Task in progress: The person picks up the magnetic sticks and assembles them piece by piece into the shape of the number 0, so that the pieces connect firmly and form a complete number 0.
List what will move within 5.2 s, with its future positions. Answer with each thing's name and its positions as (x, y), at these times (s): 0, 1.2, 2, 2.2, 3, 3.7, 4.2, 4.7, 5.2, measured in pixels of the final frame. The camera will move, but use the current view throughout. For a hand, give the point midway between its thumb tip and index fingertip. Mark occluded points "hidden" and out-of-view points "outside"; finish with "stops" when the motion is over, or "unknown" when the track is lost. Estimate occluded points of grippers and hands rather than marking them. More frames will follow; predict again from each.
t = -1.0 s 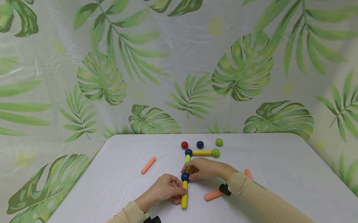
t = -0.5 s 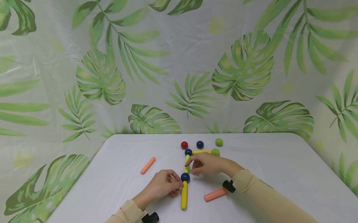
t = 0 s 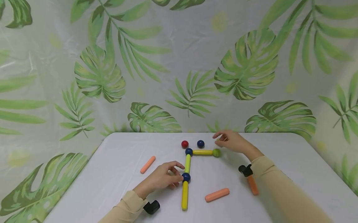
green magnetic ball: hidden (218, 143) (214, 154) (211, 163) (199, 203) (193, 216) (190, 216) stops
right hand: (215, 141) (219, 141) (214, 154) (211, 162) (200, 202) (194, 215) (192, 215) (190, 214) (189, 213)

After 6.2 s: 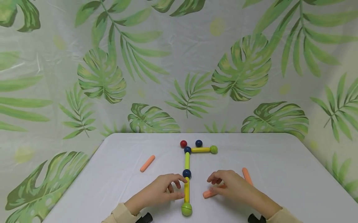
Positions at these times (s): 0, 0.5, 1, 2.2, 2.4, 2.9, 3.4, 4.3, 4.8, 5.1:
salmon-pink magnetic stick: (213, 193) (213, 193) (215, 192) (209, 205) (207, 209) (205, 211) (203, 211) stops
left hand: (188, 188) (190, 203) (190, 209) (186, 208) stops
right hand: (210, 186) (217, 187) (221, 188) (218, 206) (217, 209) (215, 213) (214, 212) (212, 207) (210, 176) (208, 154)

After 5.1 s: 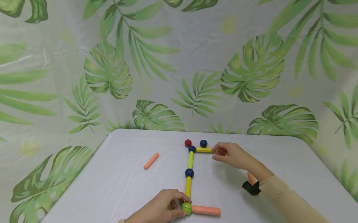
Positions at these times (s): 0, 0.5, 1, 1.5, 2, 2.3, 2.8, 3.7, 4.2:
dark blue magnetic ball: (204, 143) (204, 143) (204, 143) (203, 143) (203, 143) (205, 141) (206, 142) (222, 171) (227, 192)
right hand: (214, 156) (209, 142) (205, 140) (203, 142) (204, 143) (205, 141) (206, 141) (222, 171) (227, 192)

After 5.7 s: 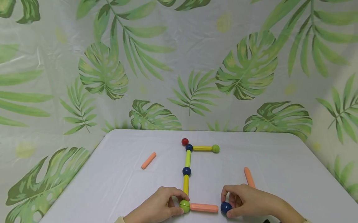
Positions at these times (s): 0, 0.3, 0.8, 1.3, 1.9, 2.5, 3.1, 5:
salmon-pink magnetic stick: (249, 178) (249, 178) (249, 178) (249, 178) (249, 178) (249, 177) (242, 177) (227, 188)
right hand: (227, 206) (226, 206) (225, 206) (235, 189) (250, 171) (248, 173) (240, 172) (223, 184)

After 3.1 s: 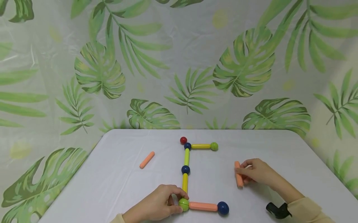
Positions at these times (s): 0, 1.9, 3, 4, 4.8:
salmon-pink magnetic stick: (239, 175) (222, 186) stops
left hand: (189, 204) (189, 204) (189, 204) (184, 147) (185, 137)
right hand: (239, 169) (222, 182) (221, 189) stops

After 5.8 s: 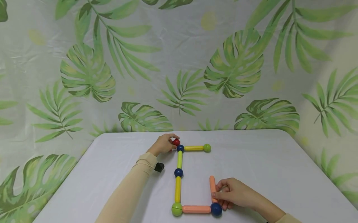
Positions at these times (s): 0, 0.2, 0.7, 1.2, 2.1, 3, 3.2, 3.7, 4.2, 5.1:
red magnetic ball: (176, 142) (177, 142) (177, 142) (175, 141) (193, 147) (207, 168) (208, 169) (210, 172) stops
left hand: (180, 143) (181, 143) (181, 143) (180, 141) (197, 147) (210, 168) (211, 170) (213, 172) (214, 173) (211, 169)

